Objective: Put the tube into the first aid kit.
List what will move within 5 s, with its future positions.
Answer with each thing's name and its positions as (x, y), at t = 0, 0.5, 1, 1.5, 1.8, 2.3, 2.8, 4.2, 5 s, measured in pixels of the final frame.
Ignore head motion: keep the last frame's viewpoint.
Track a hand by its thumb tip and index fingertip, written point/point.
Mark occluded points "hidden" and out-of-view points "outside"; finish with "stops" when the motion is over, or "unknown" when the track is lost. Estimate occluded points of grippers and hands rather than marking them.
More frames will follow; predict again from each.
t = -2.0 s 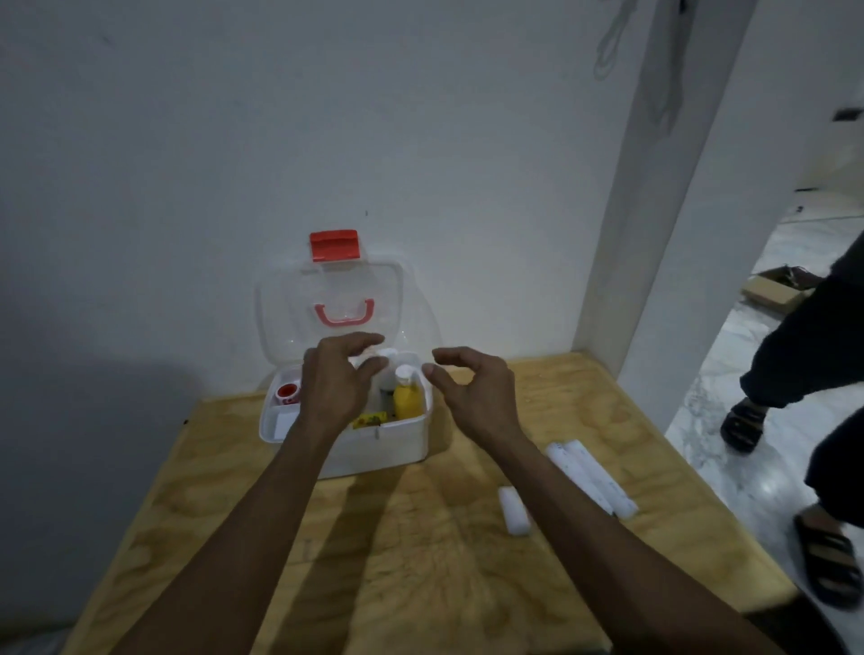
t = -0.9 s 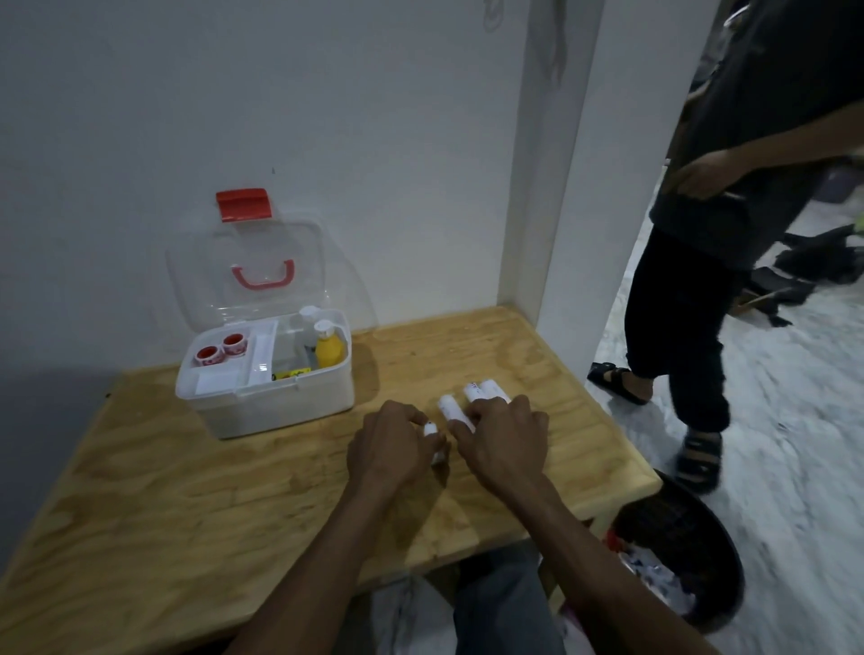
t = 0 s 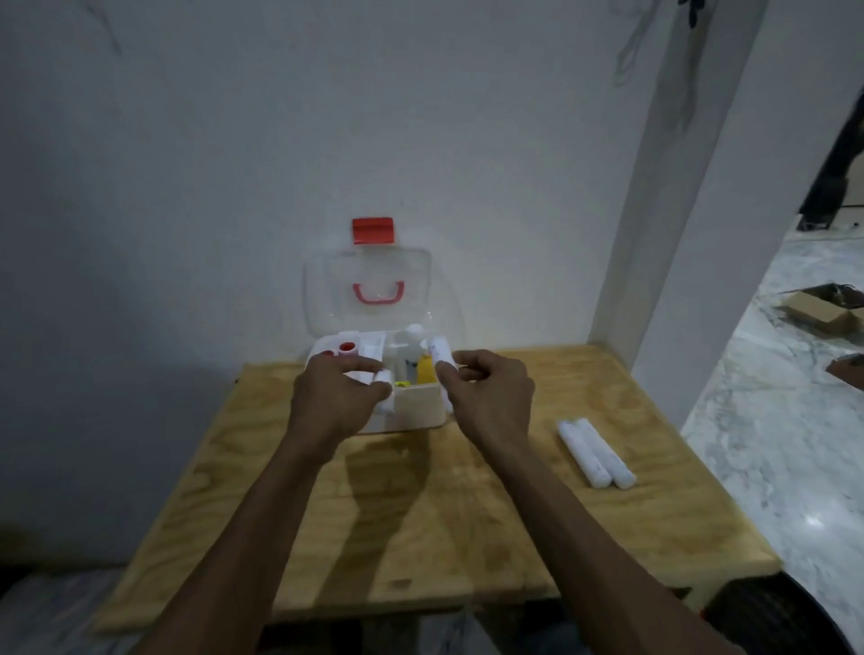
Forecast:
short white gauze roll: (385, 389) (325, 364) (338, 373) (339, 377) (336, 377) (332, 378) stops
long white gauze roll: (443, 365) (366, 338) (365, 355) hidden hidden hidden (368, 365) stops
white wrapped tube with blue label: (583, 454) (583, 454) (583, 454) (583, 454) (583, 454) (583, 454) (583, 454) (561, 422) (476, 365)
white wrapped tube: (605, 452) (605, 452) (605, 452) (605, 452) (605, 452) (605, 452) (605, 452) (590, 426) (511, 363)
left hand: (392, 383)/(385, 365) (332, 354)/(326, 342) (342, 365)/(332, 353) (339, 362)/(329, 362) (342, 361)/(330, 357) (422, 360)/(415, 349) (579, 422)/(551, 407) (563, 408)/(565, 383) (478, 348)/(470, 325)
right hand: (441, 361)/(453, 356) (364, 325)/(379, 324) (356, 340)/(374, 336) (352, 344)/(369, 346) (354, 341)/(370, 335) (475, 347)/(478, 344) (594, 414)/(597, 407) (588, 408)/(588, 391) (514, 336)/(521, 323)

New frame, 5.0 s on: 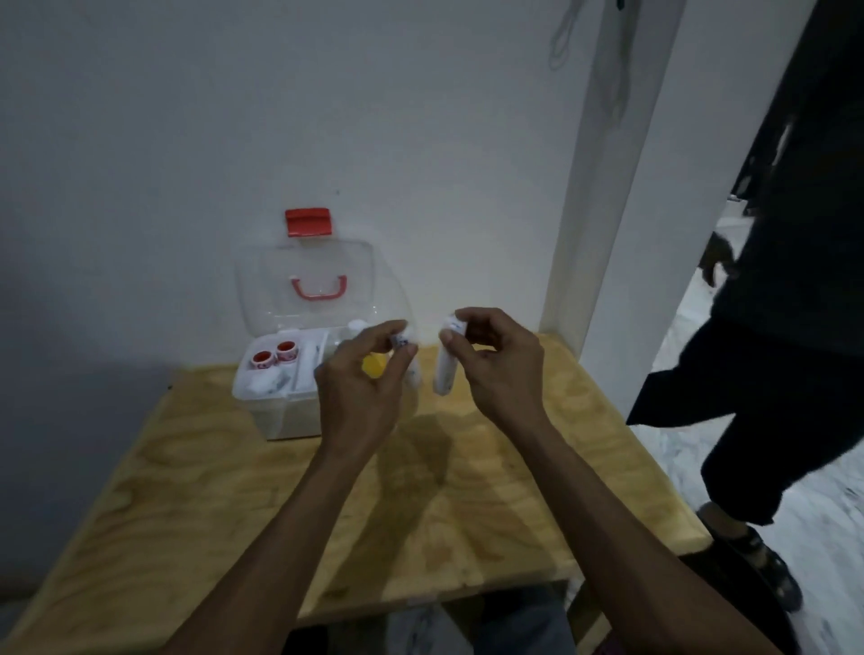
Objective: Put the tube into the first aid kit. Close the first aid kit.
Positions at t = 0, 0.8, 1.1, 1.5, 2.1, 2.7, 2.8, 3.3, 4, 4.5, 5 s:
white wrapped tube with blue label: (409, 362) (354, 354) (354, 367) (358, 372) (359, 372) (357, 371) (357, 371) (357, 371) (357, 371) hidden hidden
white wrapped tube: (447, 358) (378, 354) (379, 364) (379, 370) (379, 370) (379, 369) (379, 369) (379, 369) (379, 369) hidden hidden
clear first aid kit lid with red handle and latch: (312, 285) (312, 285) (312, 285) (312, 285) (312, 285) (312, 285) (312, 285) (317, 279) (312, 311) (320, 350) (319, 353)
left hand: (411, 344)/(402, 321) (355, 344)/(347, 326) (362, 362)/(357, 346) (360, 361)/(358, 355) (357, 360)/(352, 347) (300, 300)/(284, 282) (280, 283)/(258, 265) (237, 240)/(233, 248) (234, 296)/(245, 313) (257, 348)/(235, 343) (260, 355)/(238, 345)
right hand: (450, 331)/(457, 316) (373, 338)/(379, 328) (372, 351)/(378, 342) (375, 357)/(380, 350) (373, 356)/(378, 343) (371, 285)/(379, 276) (369, 265)/(380, 254) (374, 228)/(383, 224) (375, 280)/(363, 288) (375, 333)/(379, 321) (367, 340)/(376, 325)

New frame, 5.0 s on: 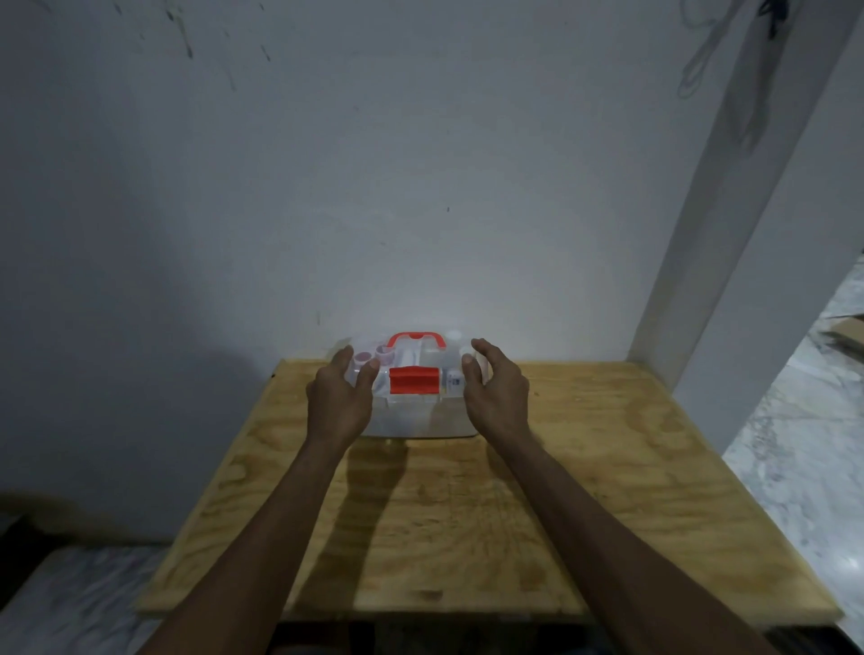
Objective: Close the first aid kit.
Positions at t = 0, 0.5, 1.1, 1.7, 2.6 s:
clear first aid kit lid with red handle and latch: (416, 359) (415, 358) (414, 365) (414, 364) (407, 340)
left hand: (374, 356)/(352, 345) (394, 355)/(352, 341) (404, 388)/(375, 348) (402, 385)/(368, 347) (392, 355)/(364, 321)
right hand: (471, 352)/(477, 338) (436, 351)/(449, 337) (422, 386)/(440, 351) (424, 380)/(455, 337) (414, 351)/(443, 316)

